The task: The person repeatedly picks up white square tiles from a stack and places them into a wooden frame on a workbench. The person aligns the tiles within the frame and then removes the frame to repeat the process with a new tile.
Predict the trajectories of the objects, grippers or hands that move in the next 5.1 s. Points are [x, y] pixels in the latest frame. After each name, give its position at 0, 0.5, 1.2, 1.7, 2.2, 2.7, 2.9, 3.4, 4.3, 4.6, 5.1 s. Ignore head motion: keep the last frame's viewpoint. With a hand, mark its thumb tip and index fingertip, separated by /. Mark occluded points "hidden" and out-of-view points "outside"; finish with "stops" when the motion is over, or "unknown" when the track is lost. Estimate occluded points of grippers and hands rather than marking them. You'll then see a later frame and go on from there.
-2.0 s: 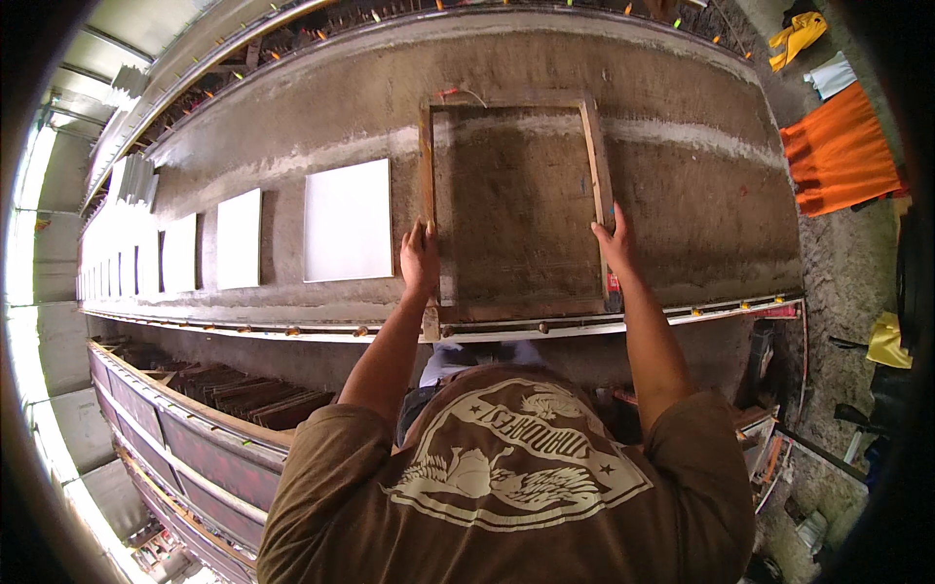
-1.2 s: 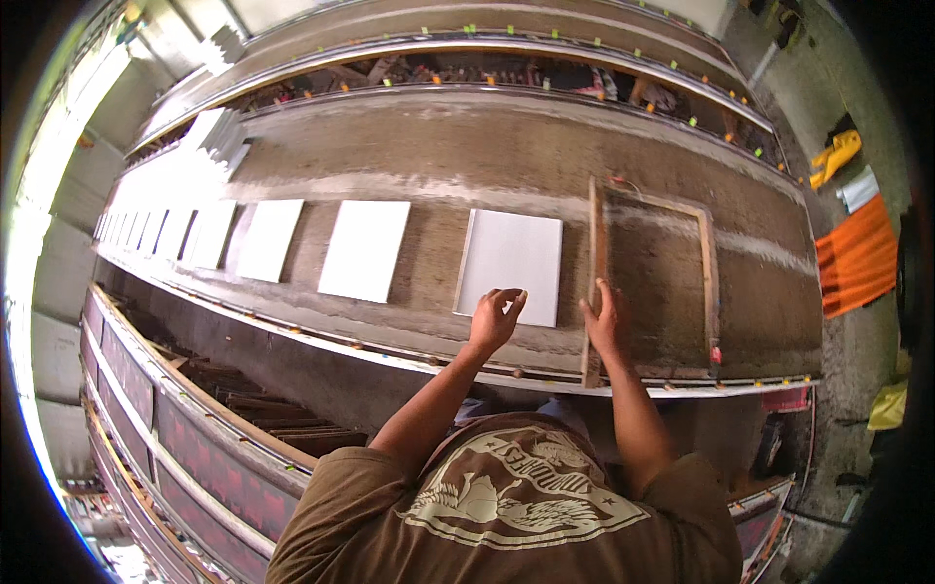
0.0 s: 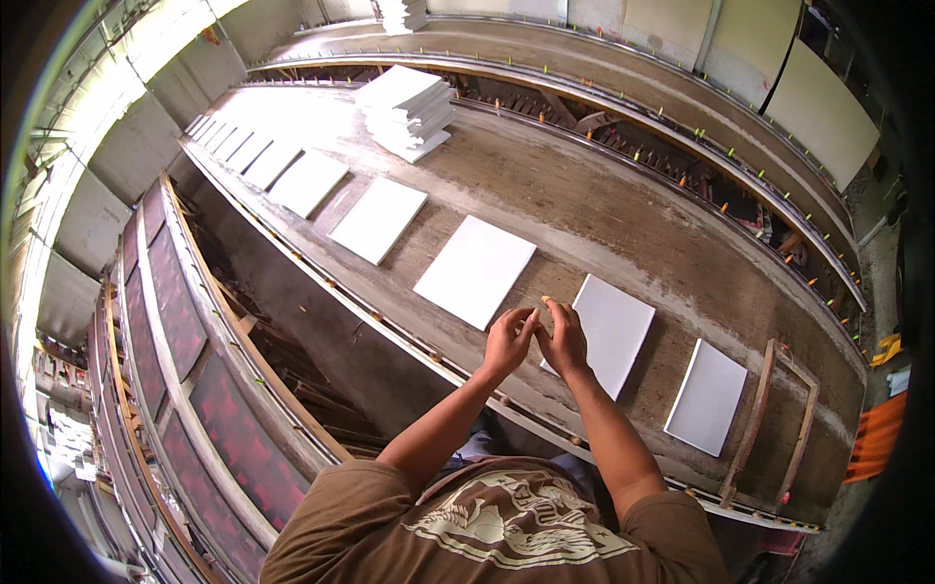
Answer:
small bunch of white tiles: [399, 91] [399, 91] [399, 91] [398, 94] [404, 93] [406, 95] [398, 96] [401, 100] [494, 185] [575, 242] [675, 342]
left hand: [537, 316]/[533, 311] [481, 279]/[480, 273] [385, 138]/[395, 143] [387, 112]/[398, 119] [384, 107]/[396, 124] [386, 112]/[404, 130] [381, 113]/[401, 131] [398, 113]/[404, 124] [465, 213]/[475, 204] [536, 248]/[538, 249] [643, 343]/[641, 331]
right hand: [534, 320]/[549, 298] [483, 285]/[500, 265] [403, 138]/[430, 140] [409, 111]/[434, 119] [415, 109]/[429, 114] [417, 113]/[438, 122] [406, 112]/[430, 123] [404, 121]/[423, 132] [537, 208]/[551, 205] [609, 276]/[619, 272] [692, 386]/[703, 378]

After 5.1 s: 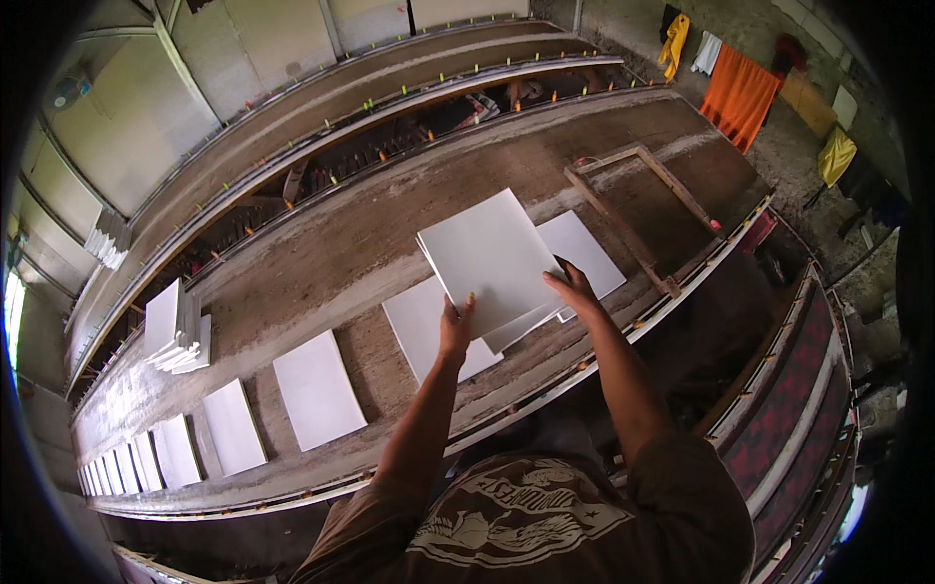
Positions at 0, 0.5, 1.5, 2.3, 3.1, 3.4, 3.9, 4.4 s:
small bunch of white tiles: [492, 269] [551, 249] [562, 248] stops
white square tile: hidden hidden [621, 178] [634, 221] stops
left hand: [474, 296]/[466, 289] [528, 270]/[512, 266] [609, 211]/[589, 203] [624, 242]/[613, 246] [618, 256]/[611, 258] [618, 256]/[611, 261] [619, 255]/[613, 259] [628, 249]/[611, 243]
right hand: [546, 275]/[548, 258] [586, 261]/[593, 254] [644, 190]/[652, 171] [651, 226]/[652, 209] stops

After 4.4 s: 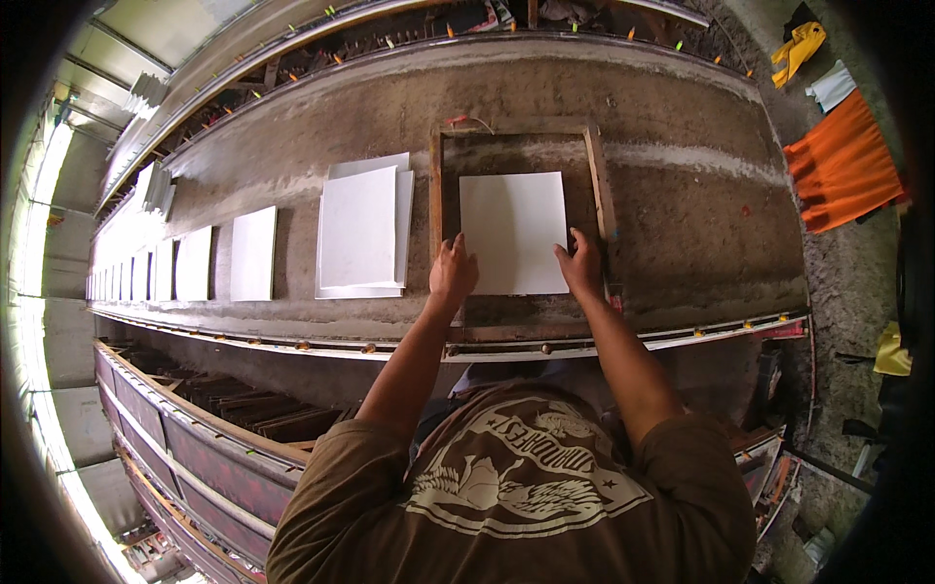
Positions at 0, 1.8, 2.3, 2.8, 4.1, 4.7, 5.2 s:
left hand: [473, 256]/[461, 237] [520, 262]/[495, 226] [519, 264]/[494, 227] [519, 266]/[494, 227] [518, 270]/[494, 233] [517, 262]/[494, 225] [513, 263]/[491, 228]
right hand: [556, 246]/[573, 227] [536, 247]/[561, 216] [528, 205]/[552, 178] [533, 172]/[543, 165] [457, 173]/[460, 181] [529, 249]/[532, 252] [520, 237]/[524, 240]

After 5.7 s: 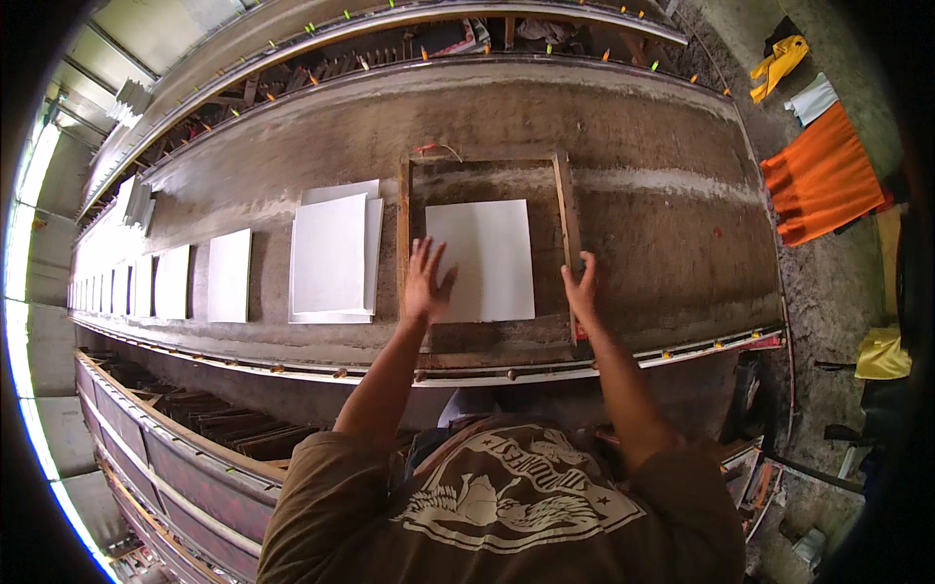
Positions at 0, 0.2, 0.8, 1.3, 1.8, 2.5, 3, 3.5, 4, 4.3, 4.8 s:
wooden frame: [491, 251] [487, 260] [488, 257] [519, 236] [606, 236] [616, 251] [620, 253] [627, 258] [624, 255] [630, 255] [633, 249]
left hand: [450, 270]/[435, 245] [408, 274]/[393, 268] [404, 271]/[400, 276] [417, 249]/[419, 253] [526, 245]/[516, 239] [546, 272]/[532, 262] [547, 274]/[534, 264] [552, 274]/[536, 265] [547, 279]/[532, 266] [560, 288]/[540, 270] [531, 287]/[512, 274]
right hand: [559, 266]/[577, 252] [564, 278]/[590, 265] [567, 281]/[589, 260] [602, 260]/[620, 240] [669, 264]/[681, 245] [673, 275]/[686, 258] [674, 276]/[686, 260] [680, 278]/[691, 261] [680, 274]/[690, 263] [689, 273]/[692, 268] [621, 266]/[628, 248]

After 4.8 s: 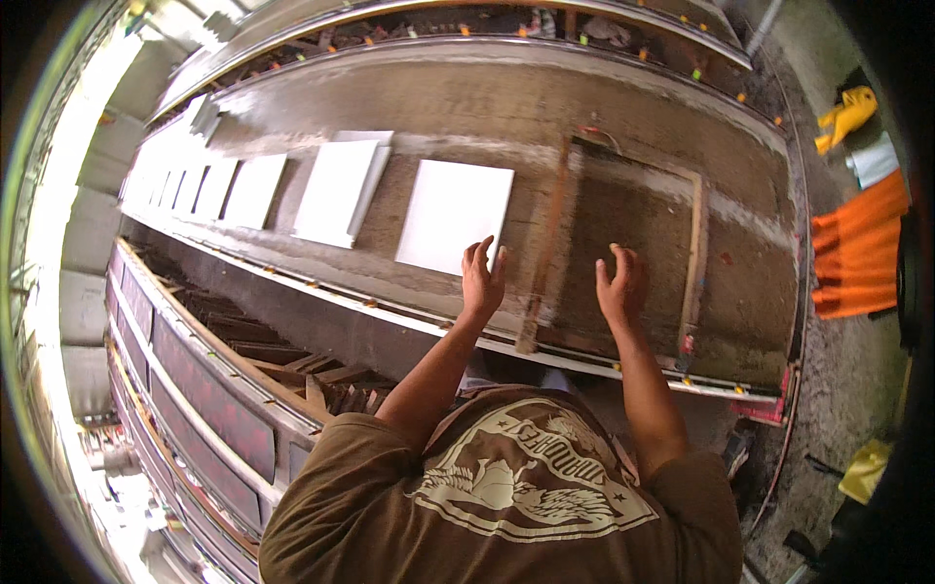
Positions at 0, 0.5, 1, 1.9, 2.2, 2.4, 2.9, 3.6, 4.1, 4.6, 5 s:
white square tile: [336, 191] [336, 191] [340, 192] [568, 188] [619, 229] [619, 244] [611, 250] stops
left hand: [501, 253]/[488, 237] [349, 232]/[330, 228] [329, 220]/[307, 219] [519, 225]/[512, 204] [561, 254]/[553, 227] [566, 266]/[558, 240] [563, 269]/[556, 247] [563, 271]/[558, 248] stops
right hand: [600, 261]/[613, 245] [377, 240]/[388, 227] [370, 214]/[391, 211] [607, 196]/[631, 186] [647, 231]/[668, 221] [642, 246]/[662, 236] [633, 253]/[654, 243] [631, 254]/[653, 245] stops

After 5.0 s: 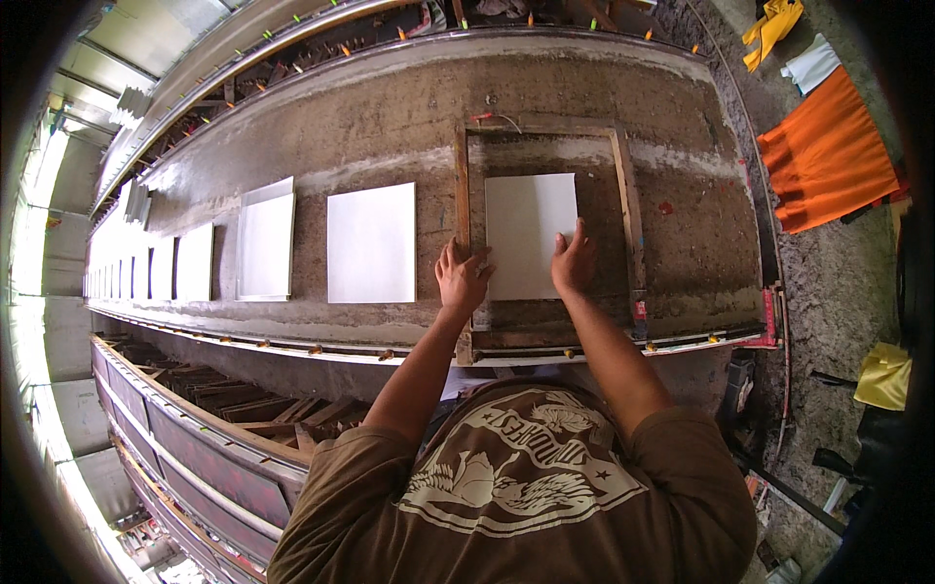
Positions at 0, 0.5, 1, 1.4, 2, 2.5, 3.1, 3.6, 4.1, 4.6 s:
left hand: [492, 269]/[487, 249] [493, 269]/[486, 249] [492, 268]/[485, 248] [490, 268]/[485, 248] [490, 269]/[484, 249] [526, 248]/[519, 219] [526, 248]/[521, 218] [529, 252]/[524, 220] [532, 252]/[526, 223] [533, 257]/[530, 237]
right hand: [559, 235]/[582, 219] [560, 234]/[581, 218] [560, 233]/[581, 219] [559, 233]/[580, 219] [559, 237]/[582, 218] [541, 232]/[558, 205] [538, 195]/[560, 168] [547, 245]/[572, 216] [550, 224]/[569, 200] [490, 175]/[501, 193]

